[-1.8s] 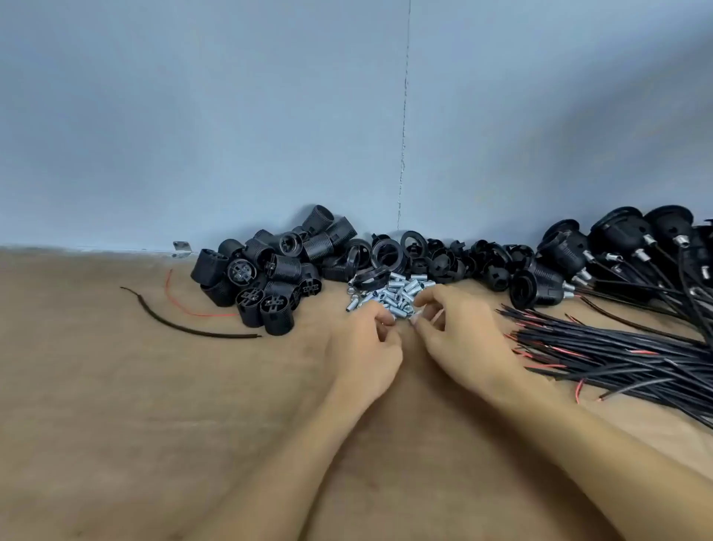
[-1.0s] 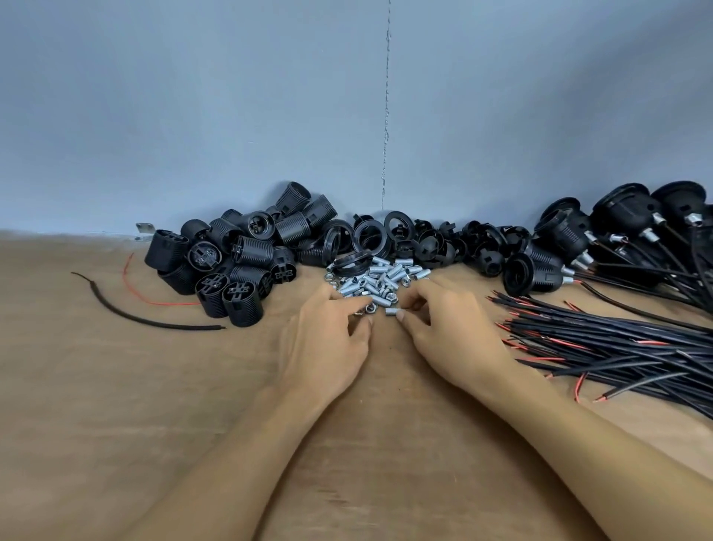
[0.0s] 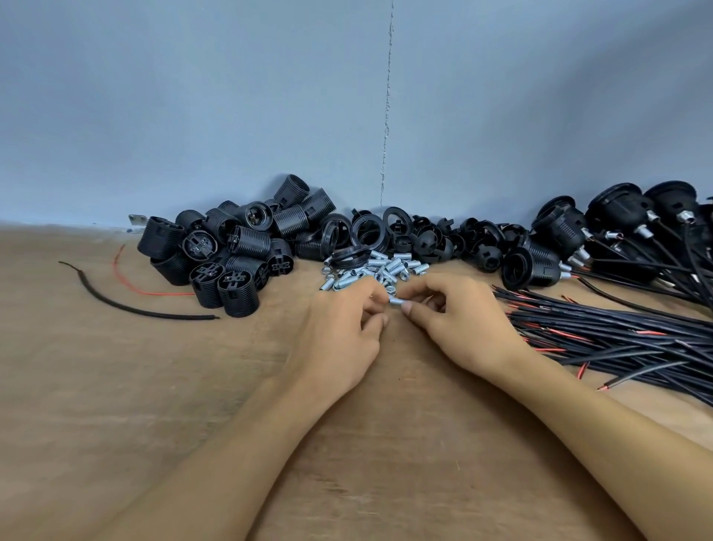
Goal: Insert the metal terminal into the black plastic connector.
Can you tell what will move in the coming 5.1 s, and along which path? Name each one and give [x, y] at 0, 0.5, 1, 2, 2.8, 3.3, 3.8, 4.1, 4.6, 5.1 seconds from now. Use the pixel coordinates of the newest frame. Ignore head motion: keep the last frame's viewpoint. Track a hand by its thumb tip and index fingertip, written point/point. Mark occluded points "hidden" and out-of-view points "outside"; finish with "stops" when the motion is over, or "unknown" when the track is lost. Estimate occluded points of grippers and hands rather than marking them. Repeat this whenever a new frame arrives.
silver threaded metal tube: [397, 301] [389, 297] [387, 295] [387, 290] [388, 293] [392, 296] [396, 300] [394, 299] [393, 298] [387, 294]
left hand: [381, 314]/[385, 308] [379, 303]/[376, 290] [377, 301]/[379, 287] [381, 298]/[381, 283] [383, 301]/[385, 284] [383, 302]/[382, 277] [385, 305]/[383, 278] [384, 302]/[379, 276] stops
right hand: [405, 303]/[397, 295] [399, 300]/[392, 293] [396, 297]/[388, 289] [395, 289]/[392, 296] [396, 278]/[397, 295] [397, 276]/[396, 303] [400, 272]/[398, 304] [400, 273]/[396, 306] [397, 279]/[398, 314] [394, 283]/[392, 307]

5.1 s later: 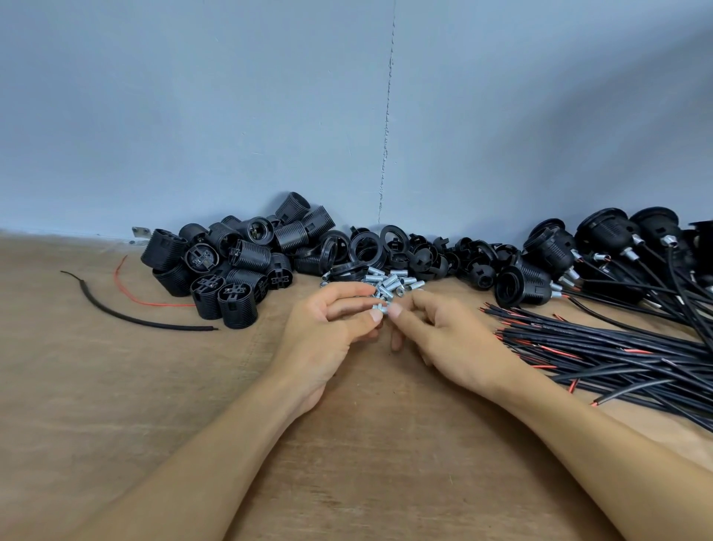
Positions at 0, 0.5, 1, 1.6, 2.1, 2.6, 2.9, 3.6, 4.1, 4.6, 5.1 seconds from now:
silver threaded metal tube: [383, 309] [382, 309] [388, 297] [407, 288] [410, 268] [423, 277] [425, 266] [400, 278] [395, 301] stops
black domed plastic cap: hidden hidden hidden hidden hidden [401, 300] [404, 300] [367, 293] [375, 303] stops
left hand: [379, 315]/[375, 289] [379, 316]/[376, 291] [380, 317]/[375, 284] [374, 313]/[380, 304] [372, 312]/[379, 302] [393, 316]/[387, 286] [401, 319]/[395, 287] [377, 305]/[368, 300] [380, 318]/[377, 315] [383, 319]/[378, 315] [388, 322]/[383, 321]
right hand: [390, 298]/[388, 321] [389, 302]/[390, 323] [396, 292]/[394, 307] [413, 288]/[413, 288] [419, 266]/[418, 273] [428, 276]/[424, 292] [436, 263]/[435, 272] [410, 285]/[408, 284] [403, 305]/[399, 294] [399, 299]/[399, 304] [398, 297]/[403, 308]

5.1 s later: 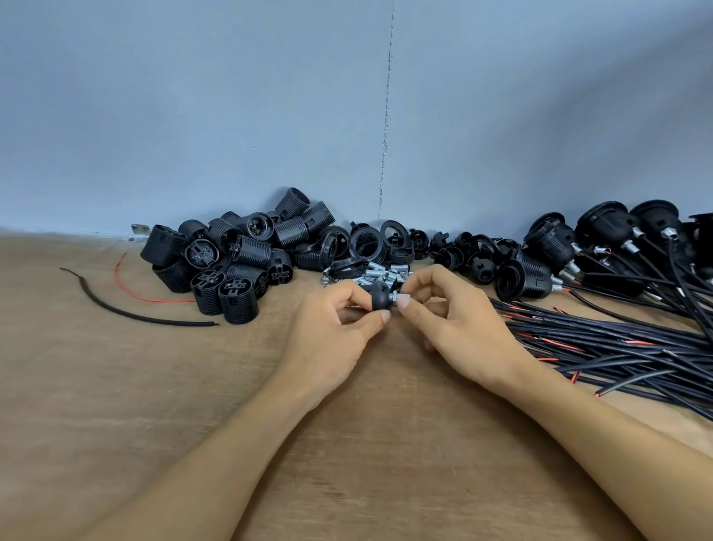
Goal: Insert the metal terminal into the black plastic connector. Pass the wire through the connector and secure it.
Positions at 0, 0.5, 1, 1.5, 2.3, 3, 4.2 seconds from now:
black domed plastic cap: [381, 296] [379, 295] [382, 297] [383, 299] [383, 296] [379, 295] [328, 301]
left hand: [389, 315]/[384, 314] [390, 311]/[379, 312] [389, 316]/[383, 314] [391, 316]/[385, 314] [391, 314]/[386, 310] [405, 305]/[367, 273] [310, 264]/[342, 286]
right hand: [399, 290]/[404, 301] [405, 301]/[406, 290] [399, 292]/[405, 305] [401, 288]/[408, 308] [400, 286]/[404, 309] [422, 277]/[427, 295] [409, 330]/[406, 331]

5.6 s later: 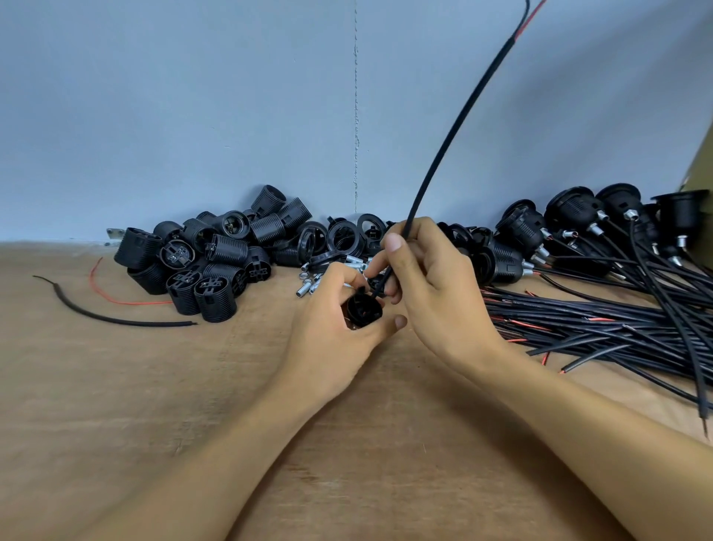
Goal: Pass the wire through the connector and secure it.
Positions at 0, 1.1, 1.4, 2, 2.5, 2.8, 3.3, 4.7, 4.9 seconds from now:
silver threaded metal tube: hidden [419, 345] [402, 323] [381, 299] [366, 282] [390, 292] [386, 290] hidden hidden
small silver nut: hidden [418, 338] [400, 317] [378, 296] [362, 281] [385, 291] [380, 289] hidden hidden
black domed plastic cap: [362, 310] [417, 322] [395, 305] [370, 288] [352, 277] [376, 286] [369, 286] [378, 318] [386, 313]
black cable with red and black leads: [448, 142] [402, 281] [380, 237] [341, 252] [413, 285] [416, 298] [404, 291] hidden hidden
left hand: [408, 315]/[366, 293] [425, 301]/[428, 317] [395, 294]/[399, 289] [410, 316]/[395, 285] [364, 286]/[347, 264] [376, 298]/[371, 285] [382, 308]/[355, 275] [359, 308]/[368, 312] [362, 308]/[370, 313]
right hand: [391, 236]/[385, 246] [378, 262]/[379, 290] [373, 261]/[354, 278] [367, 270]/[365, 301] [443, 260]/[477, 273] [413, 267]/[444, 292] [408, 268]/[436, 299] [372, 305]/[356, 302] [369, 313]/[358, 310]

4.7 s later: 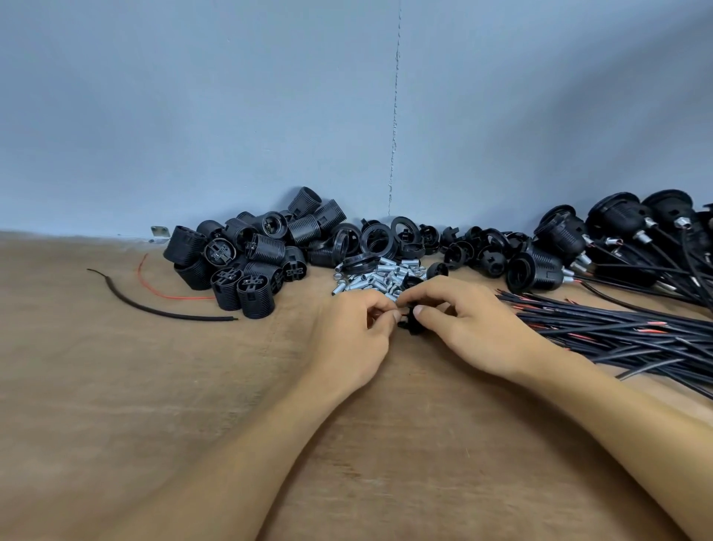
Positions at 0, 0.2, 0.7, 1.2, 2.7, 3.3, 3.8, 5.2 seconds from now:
black domed plastic cap: [416, 320] [423, 315] [391, 317] [392, 325] [442, 304] [446, 329] [447, 333] [447, 336]
black cable with red and black leads: hidden hidden [491, 333] [490, 335] [421, 278] [409, 290] [404, 295] [405, 310]
black ribbed socket connector: [256, 296] [256, 296] [256, 296] [251, 299] [397, 301] [381, 302] stops
left hand: [395, 310]/[405, 314] [398, 310]/[408, 315] [352, 299]/[366, 272] [321, 312]/[308, 268] [390, 324]/[407, 277] [378, 328]/[387, 288] stops
right hand: [410, 308]/[393, 303] [406, 315]/[394, 312] [383, 318]/[365, 313] [375, 323]/[364, 322] [425, 281]/[424, 289] [414, 294]/[411, 298] [406, 293]/[412, 309] [406, 298]/[409, 304]

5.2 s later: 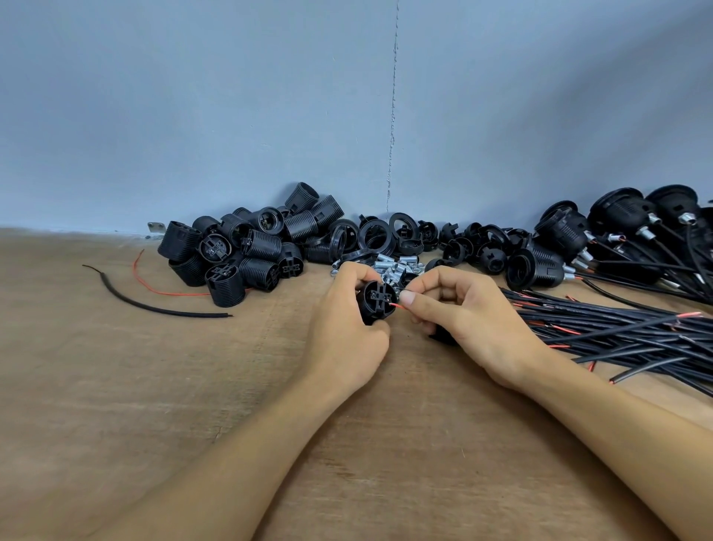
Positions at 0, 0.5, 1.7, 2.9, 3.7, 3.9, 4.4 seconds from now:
left hand: [376, 326]/[382, 285] [377, 326]/[385, 286] [374, 325]/[390, 285] [377, 321]/[390, 286] [396, 332]/[401, 297] stops
right hand: [402, 294]/[405, 300] [406, 293]/[403, 318] [403, 296]/[401, 321] [403, 295]/[402, 320] [410, 292]/[414, 318] [408, 292]/[409, 301] [406, 294]/[411, 305]

